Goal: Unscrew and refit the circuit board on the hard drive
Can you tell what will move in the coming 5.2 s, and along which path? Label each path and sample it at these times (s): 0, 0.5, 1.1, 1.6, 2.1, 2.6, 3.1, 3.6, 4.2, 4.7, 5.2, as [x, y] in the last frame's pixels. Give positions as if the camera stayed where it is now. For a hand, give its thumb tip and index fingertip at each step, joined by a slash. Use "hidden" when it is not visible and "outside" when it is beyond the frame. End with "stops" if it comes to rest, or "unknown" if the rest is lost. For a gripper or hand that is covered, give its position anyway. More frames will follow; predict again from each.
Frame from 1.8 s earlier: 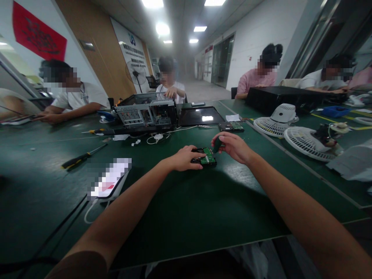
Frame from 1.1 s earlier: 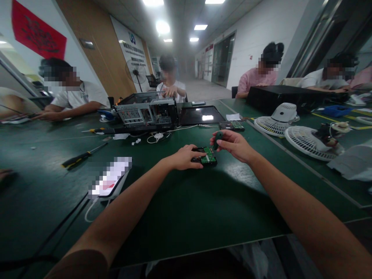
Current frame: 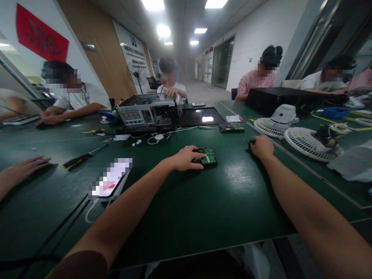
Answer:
small green-handled screwdriver: [252, 143] [249, 140] [222, 146] [217, 151] [222, 145] [226, 140] [226, 132] [220, 136] stops
right hand: [251, 142]/[251, 140] [248, 139]/[250, 139] [216, 147]/[215, 147] [212, 153]/[212, 154] [215, 147]/[215, 149] [221, 141]/[222, 141] [223, 133]/[225, 124] [216, 139]/[218, 127] [214, 141]/[216, 127] [217, 141]/[217, 126] [218, 141]/[219, 129]

